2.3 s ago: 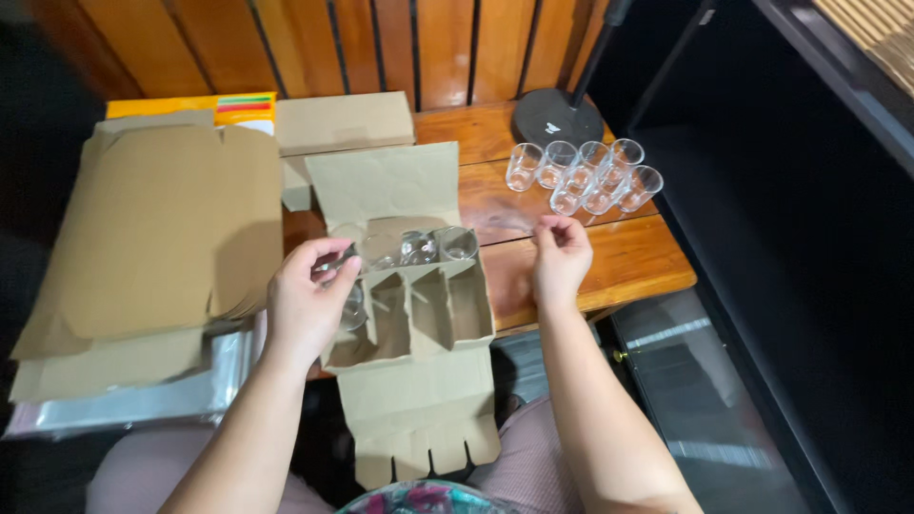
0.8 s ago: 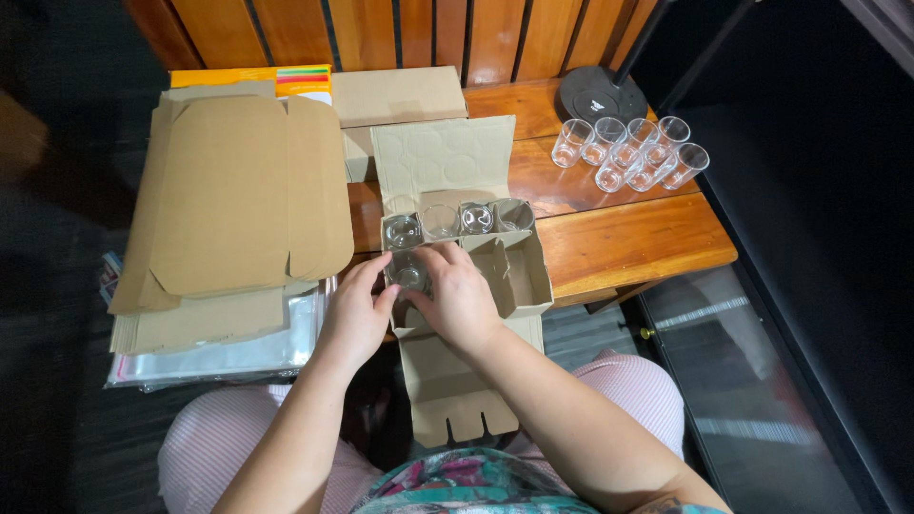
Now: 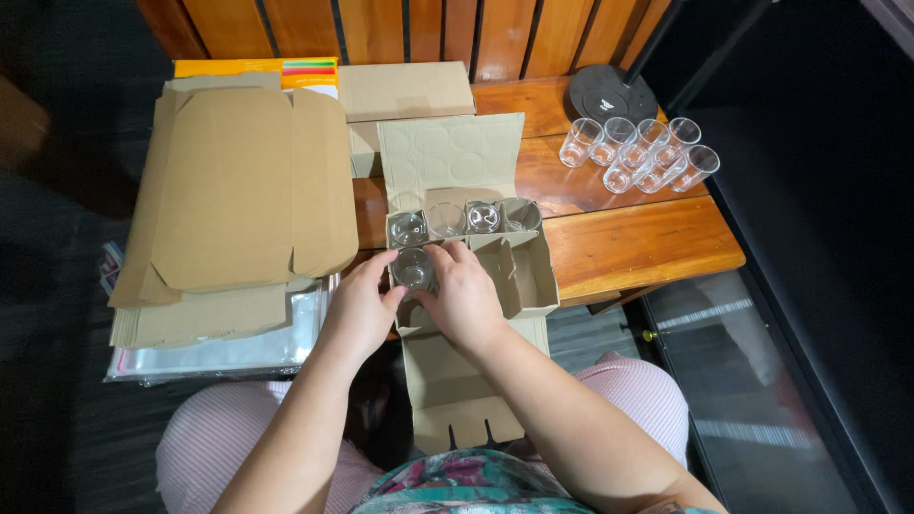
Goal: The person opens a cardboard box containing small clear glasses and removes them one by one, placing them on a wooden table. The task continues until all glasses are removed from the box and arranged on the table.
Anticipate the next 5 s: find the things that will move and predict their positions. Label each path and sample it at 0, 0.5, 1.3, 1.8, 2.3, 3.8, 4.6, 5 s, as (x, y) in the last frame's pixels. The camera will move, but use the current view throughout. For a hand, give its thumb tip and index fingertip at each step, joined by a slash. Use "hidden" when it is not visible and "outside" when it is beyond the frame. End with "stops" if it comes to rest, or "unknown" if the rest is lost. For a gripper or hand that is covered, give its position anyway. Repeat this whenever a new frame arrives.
small clear glass: (413, 270) (413, 270) (413, 271) (430, 263) (522, 218) (601, 159) (601, 159) (598, 166)
left hand: (399, 290)/(392, 254) (398, 290)/(390, 255) (401, 293)/(394, 256) (423, 293)/(413, 243) (516, 244)/(511, 187) (606, 183)/(583, 159) (601, 181)/(577, 158) (517, 194)/(504, 176)
right hand: (420, 297)/(429, 251) (419, 299)/(429, 251) (418, 301)/(430, 257) (428, 292)/(447, 246) (510, 243)/(543, 204) (596, 184)/(615, 170) (600, 191)/(610, 179) (606, 193)/(612, 185)

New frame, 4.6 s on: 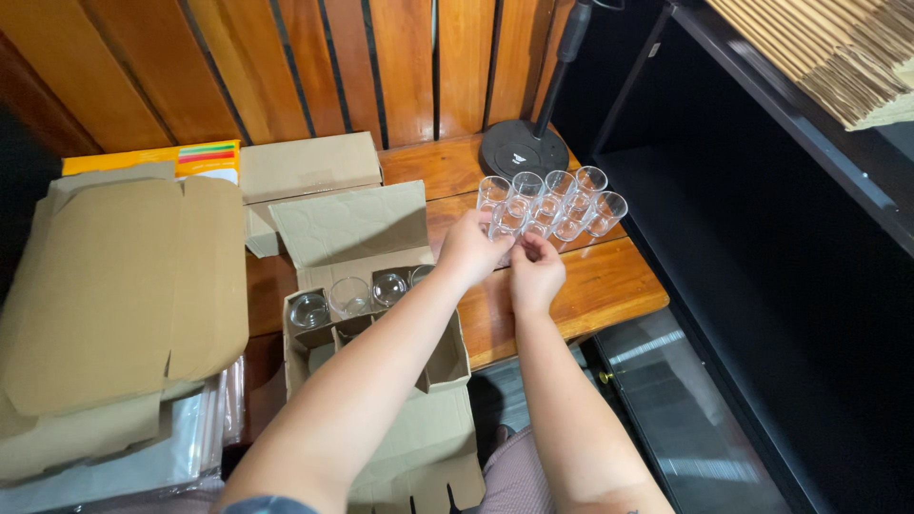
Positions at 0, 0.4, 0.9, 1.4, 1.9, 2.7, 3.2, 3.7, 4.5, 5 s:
small clear glass: (423, 276) (423, 276) (423, 276) (428, 284) (428, 284) (428, 278) (450, 261) (531, 267) (623, 251) (625, 243)
left hand: (512, 240)/(489, 218) (410, 270)/(398, 252) (410, 296)/(409, 273) (415, 299)/(415, 267) (419, 306)/(412, 274) (428, 299)/(421, 265) (451, 282)/(441, 241) (532, 282)/(519, 244) (618, 264)/(609, 245) (633, 260)/(614, 242)
right hand: (517, 247)/(526, 234) (520, 250)/(525, 241) (457, 286)/(464, 260) (447, 298)/(441, 265) (436, 311)/(438, 272) (433, 305)/(445, 263) (446, 287)/(467, 244) (516, 291)/(550, 248) (607, 259)/(639, 241) (607, 250)/(639, 235)

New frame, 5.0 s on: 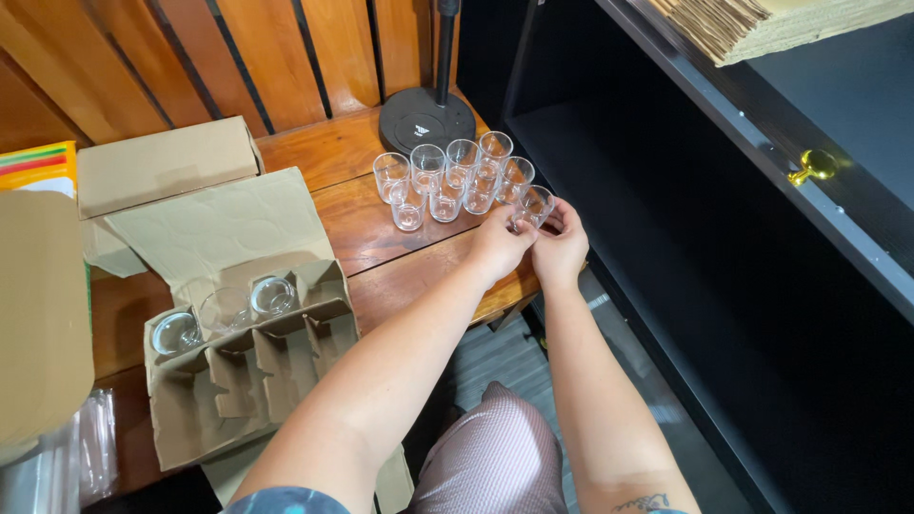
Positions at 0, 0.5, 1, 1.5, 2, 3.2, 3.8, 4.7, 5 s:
left hand: (539, 225)/(523, 208) (523, 260)/(507, 232) (266, 275)/(259, 253) (253, 311)/(255, 285) (264, 318)/(258, 280) (269, 319)/(261, 285) (269, 318)/(262, 284) (263, 318)/(260, 285) (257, 317)/(255, 282)
right hand: (514, 218)/(546, 198) (547, 230)/(570, 202) (487, 245)/(492, 235) (292, 302)/(281, 282) (284, 315)/(285, 280) (283, 316)/(288, 277) (277, 317)/(287, 278) (269, 321)/(287, 281) (264, 320)/(281, 279)

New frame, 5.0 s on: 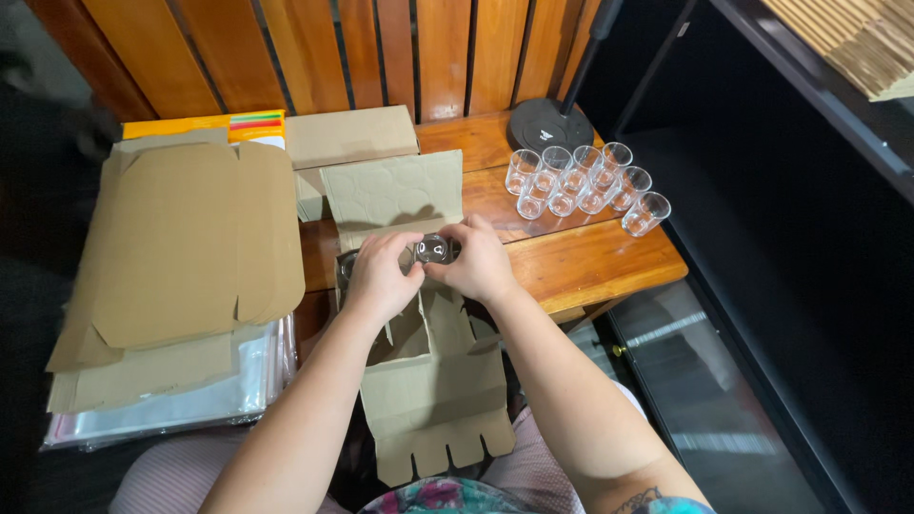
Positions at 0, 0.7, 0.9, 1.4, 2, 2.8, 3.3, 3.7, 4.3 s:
small clear glass: (431, 250) (467, 225) (504, 217) (569, 228) (597, 226) (614, 216) stops
left hand: (417, 267)/(421, 238) (461, 249)/(449, 223) (501, 237)/(494, 229) (577, 241)/(563, 241) (605, 245)/(586, 222) (622, 231)/(602, 208) (624, 231)/(604, 207) (628, 245)/(607, 222) (432, 234)/(425, 216)
right hand: (428, 269)/(441, 239) (459, 240)/(479, 209) (506, 230)/(528, 199) (572, 252)/(604, 214) (597, 244)/(620, 228) (612, 231)/(637, 219) (612, 229)/(638, 219) (630, 246)/(639, 235) (625, 255)/(632, 250)

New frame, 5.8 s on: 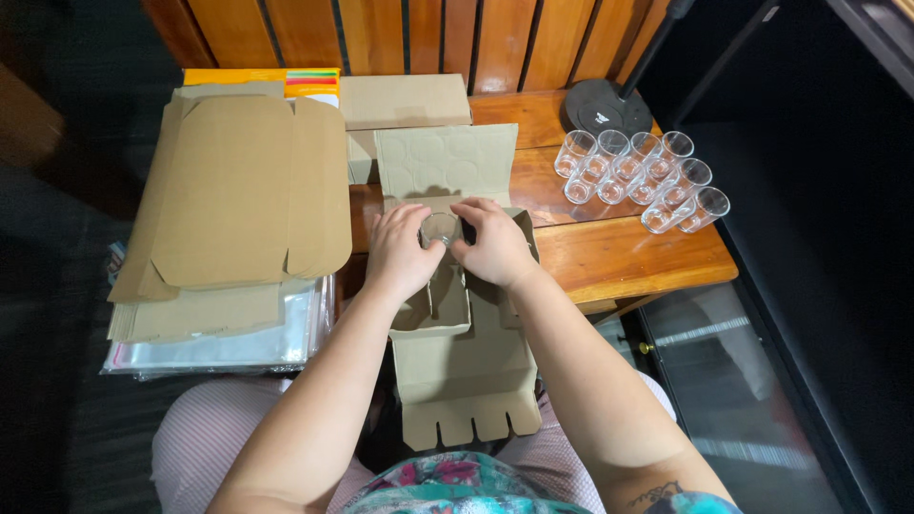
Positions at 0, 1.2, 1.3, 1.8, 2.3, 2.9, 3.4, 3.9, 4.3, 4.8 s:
small clear glass: (440, 230) (441, 226) (441, 226) (440, 223) (439, 217) (502, 198) (602, 211) (636, 208) (638, 205) (642, 203)
left hand: (435, 242)/(429, 211) (439, 244)/(426, 209) (437, 245)/(426, 209) (438, 242)/(421, 211) (437, 238)/(424, 201) (507, 222)/(484, 174) (602, 235)/(595, 188) (638, 231)/(626, 196) (640, 225)/(624, 193) (645, 220)/(623, 193)
right hand: (460, 243)/(452, 208) (449, 242)/(454, 208) (448, 243)/(454, 208) (449, 240)/(455, 207) (451, 234)/(453, 198) (499, 229)/(518, 179) (585, 231)/(627, 200) (623, 226)/(656, 213) (632, 223)/(659, 214) (638, 220)/(661, 214)

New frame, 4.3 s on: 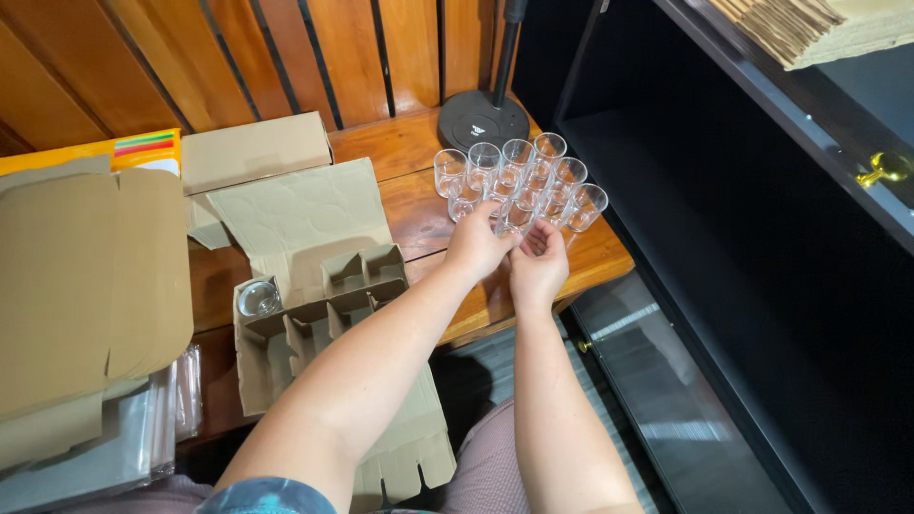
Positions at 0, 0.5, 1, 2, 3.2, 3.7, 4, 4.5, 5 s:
left hand: (518, 236)/(500, 206) (522, 231)/(500, 205) (521, 228)/(499, 209) (219, 301)/(209, 276) (224, 326)/(227, 295) (215, 319)/(230, 300) (222, 320)/(236, 307) (221, 320)/(234, 303) (204, 328)/(219, 295)
right hand: (511, 235)/(536, 222) (517, 232)/(538, 221) (518, 229)/(536, 223) (495, 255)/(496, 248) (267, 306)/(265, 281) (269, 309)/(264, 282) (263, 316)/(266, 284) (259, 319)/(272, 286) (232, 323)/(250, 282)

